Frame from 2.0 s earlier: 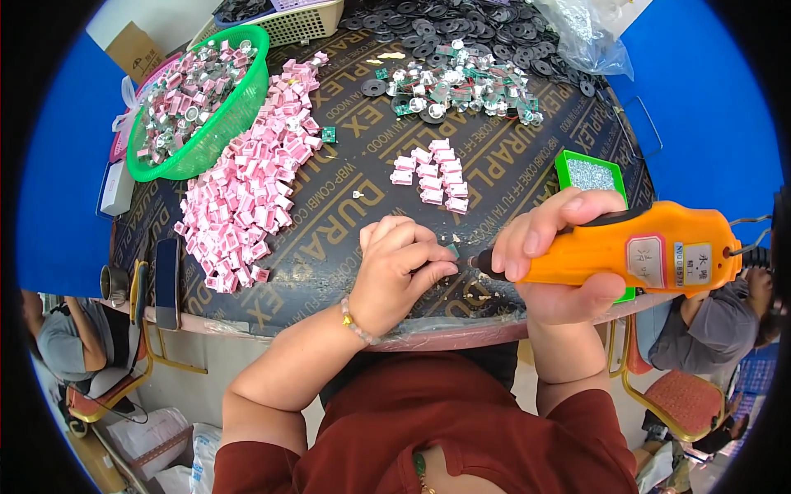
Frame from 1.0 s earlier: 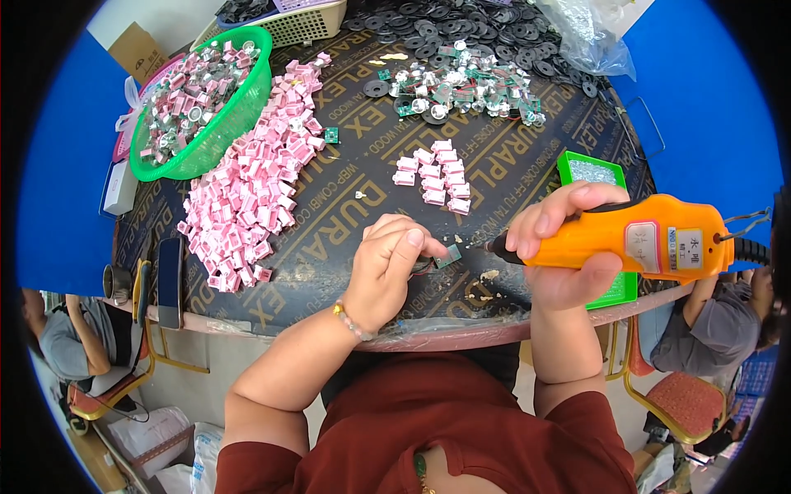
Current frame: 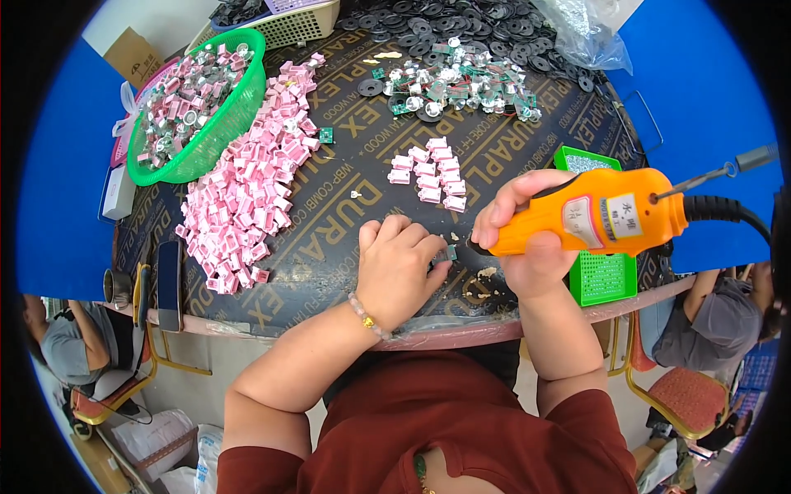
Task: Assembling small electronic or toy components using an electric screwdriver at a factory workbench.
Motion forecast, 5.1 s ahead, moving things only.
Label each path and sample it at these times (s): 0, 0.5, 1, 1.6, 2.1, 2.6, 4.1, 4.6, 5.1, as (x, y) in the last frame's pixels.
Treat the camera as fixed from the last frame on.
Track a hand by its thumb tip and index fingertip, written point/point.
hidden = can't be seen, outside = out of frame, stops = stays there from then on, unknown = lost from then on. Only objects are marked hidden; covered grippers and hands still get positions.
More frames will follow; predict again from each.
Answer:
orange electric screwdriver: (585, 215) (564, 208) (562, 195) (687, 230) (705, 259) (579, 239) (585, 260) (581, 251) (564, 246)
right hand: (534, 242)/(526, 177) (514, 235)/(500, 182) (509, 229)/(501, 178) (672, 214)/(672, 206) (702, 251)/(698, 222) (541, 280)/(517, 199) (575, 308)/(543, 214) (562, 293)/(529, 210) (524, 282)/(506, 213)

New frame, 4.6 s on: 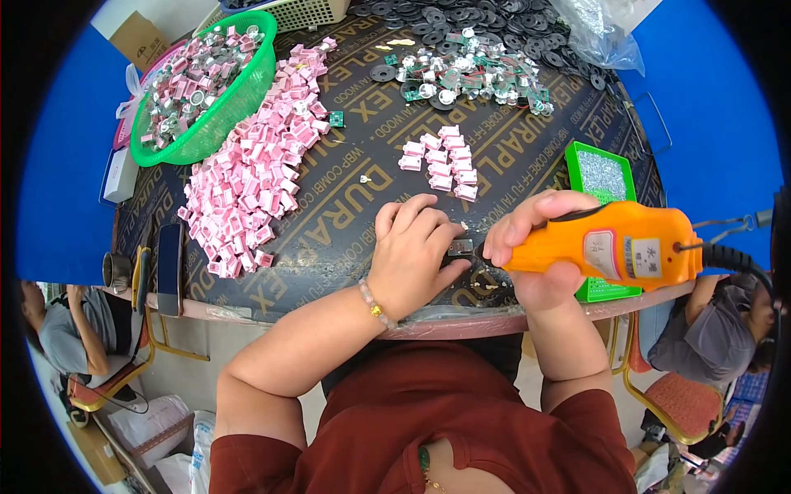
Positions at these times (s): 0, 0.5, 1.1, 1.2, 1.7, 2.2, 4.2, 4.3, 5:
orange electric screwdriver: (597, 245) (581, 238) (599, 243) (642, 264) (643, 269) hidden (636, 280) (636, 281) (642, 277)
small green circuit board assembly: (460, 248) (463, 248) (454, 247) (400, 189) hidden hidden hidden hidden hidden
left hand: (459, 261)/(459, 239) (457, 260)/(456, 242) (444, 254)/(444, 238) (387, 198)/(387, 177) (386, 235)/(387, 209) (424, 281)/(429, 271) (443, 294)/(449, 289) (444, 296)/(450, 294) (404, 171)/(399, 163)
right hand: (578, 285)/(546, 200) (542, 272)/(522, 203) (569, 275)/(545, 198) (636, 303)/(614, 206) (635, 294)/(621, 215) unknown

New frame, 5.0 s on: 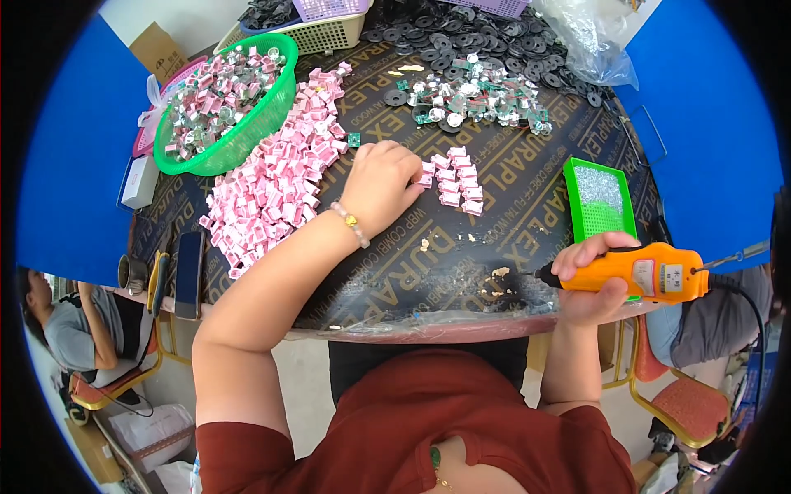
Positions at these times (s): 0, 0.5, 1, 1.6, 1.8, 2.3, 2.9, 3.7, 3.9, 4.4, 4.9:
orange electric screwdriver: (633, 273) (658, 277) (701, 282) (685, 255) (684, 255) (685, 289) (603, 225) (590, 223) (586, 221) (581, 218) (562, 200)
small green circuit board with LED: (353, 140) (353, 140) (355, 142) (460, 238) (467, 235) (473, 253) stops
pink plastic housing: (424, 180) (470, 253) (472, 252) (472, 252) (472, 252) hidden hidden hidden hidden hidden hidden
left hand: (417, 188)/(413, 181) (450, 246)/(452, 237) (345, 138)/(354, 131) (452, 240)/(452, 229) (460, 241)/(453, 236) (463, 265)/(471, 254) (465, 268)/(475, 250) (464, 266)/(465, 252) (465, 264)/(464, 252) (464, 266)/(463, 253) (464, 261)/(457, 252)
right hand: (626, 295)/(611, 234) (655, 293)/(643, 237) (699, 283)/(695, 239) (670, 243)/(672, 229) (672, 244)/(673, 229) (679, 303)/(672, 244) (567, 247)/(559, 185) (555, 244)/(547, 184) (550, 241)/(544, 182) (538, 239)/(536, 182) (500, 229)/(503, 191)

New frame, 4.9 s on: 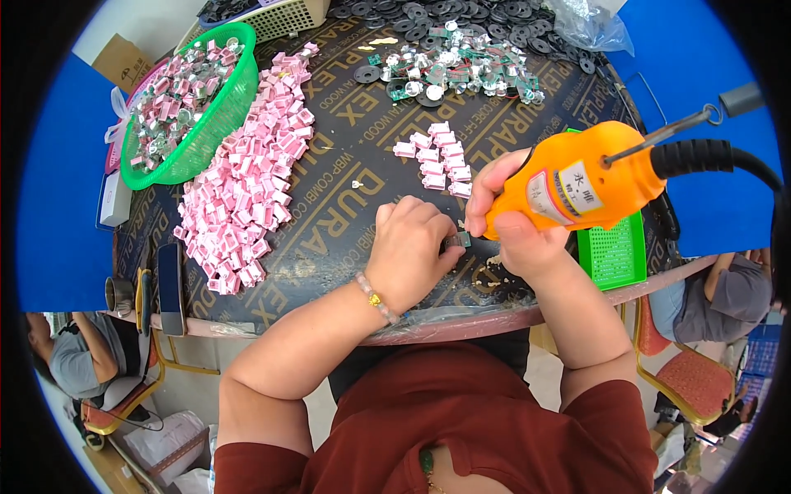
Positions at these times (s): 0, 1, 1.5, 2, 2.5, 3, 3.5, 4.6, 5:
orange electric screwdriver: (569, 185) (697, 217) (720, 251) (598, 220) (583, 221) (568, 222) (686, 269) (703, 255) (715, 255)
small green circuit board with LED: (374, 59) (374, 59) (374, 59) (374, 59) (374, 59) (374, 59) (374, 59) (359, 27) (353, 14)
left hand: (455, 250)/(446, 241) (450, 251)/(454, 231) (452, 250)/(456, 237) (455, 255)/(456, 237) (457, 259)/(459, 240) (467, 255)/(459, 244) (211, 50)/(199, 29) (371, 65)/(365, 60) (355, 17)/(340, 22)
right hand: (493, 223)/(495, 175) (680, 199)/(682, 192) (717, 246)/(708, 207) (558, 265)/(527, 180) (542, 261)/(518, 186) (522, 258)/(509, 199) (684, 301)/(670, 211) (702, 266)/(689, 210) (706, 243)/(706, 224)

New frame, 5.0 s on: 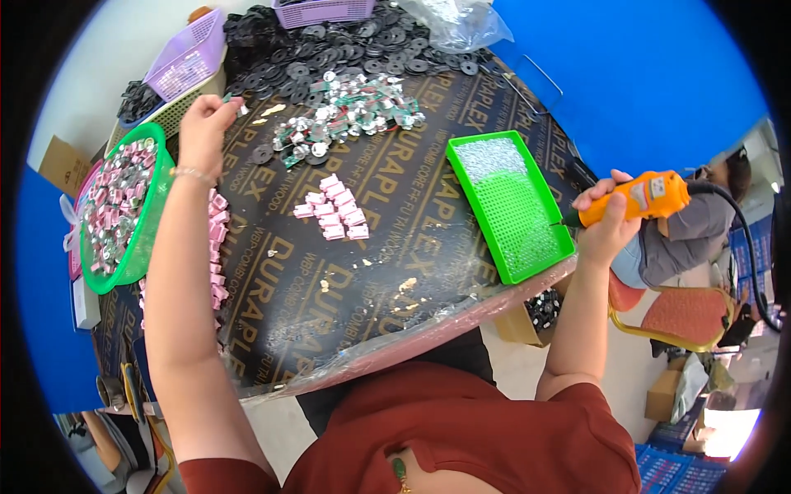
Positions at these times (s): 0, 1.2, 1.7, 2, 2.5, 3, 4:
orange electric screwdriver: (634, 200) (630, 230) (418, 194) (404, 208) (399, 212) (395, 209) (394, 217)
pink plastic housing: (304, 210) (314, 242) hidden hidden hidden hidden hidden
small green circuit board with LED: (232, 100) (311, 238) (344, 283) (345, 283) stops
left hand: (236, 101)/(225, 109) (321, 248)/(315, 232) (355, 292)/(345, 274) (357, 292)/(341, 272) (352, 286)/(337, 280) (353, 284)/(339, 280) (356, 285)/(339, 271)
right hand: (618, 193)/(615, 174) (632, 239)/(613, 181) (387, 239)/(369, 174) (375, 252)/(359, 184) (377, 250)/(357, 184) (372, 245)/(350, 186) (366, 256)/(350, 203)

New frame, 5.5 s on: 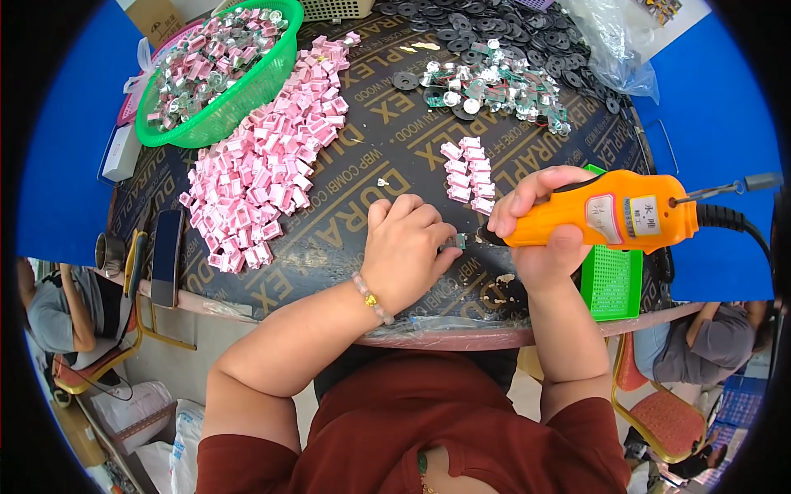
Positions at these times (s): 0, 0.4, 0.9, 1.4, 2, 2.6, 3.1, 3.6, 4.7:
orange electric screwdriver: (597, 212) (576, 198) (692, 255) (695, 263) (712, 292) (594, 254) (592, 256) (571, 257) (674, 306)
small green circuit board with LED: (455, 242) (458, 241) (456, 256) (459, 253) (460, 255) (465, 255) (465, 257) hidden hidden
left hand: (451, 253)/(450, 236) (451, 254)/(451, 237) (454, 267)/(460, 248) (451, 265)/(461, 242) (451, 264)/(461, 248) (456, 270)/(457, 253) (452, 268)/(457, 252) (454, 263)/(453, 248) (428, 105)/(425, 100)
right hand: (571, 237)/(550, 169) (511, 220)/(517, 181) (674, 257)/(670, 207) (687, 247)/(686, 238) (712, 288)/(707, 252) (571, 286)/(542, 209) (568, 288)/(541, 210) (509, 289)/(506, 219) (671, 322)/(668, 260)

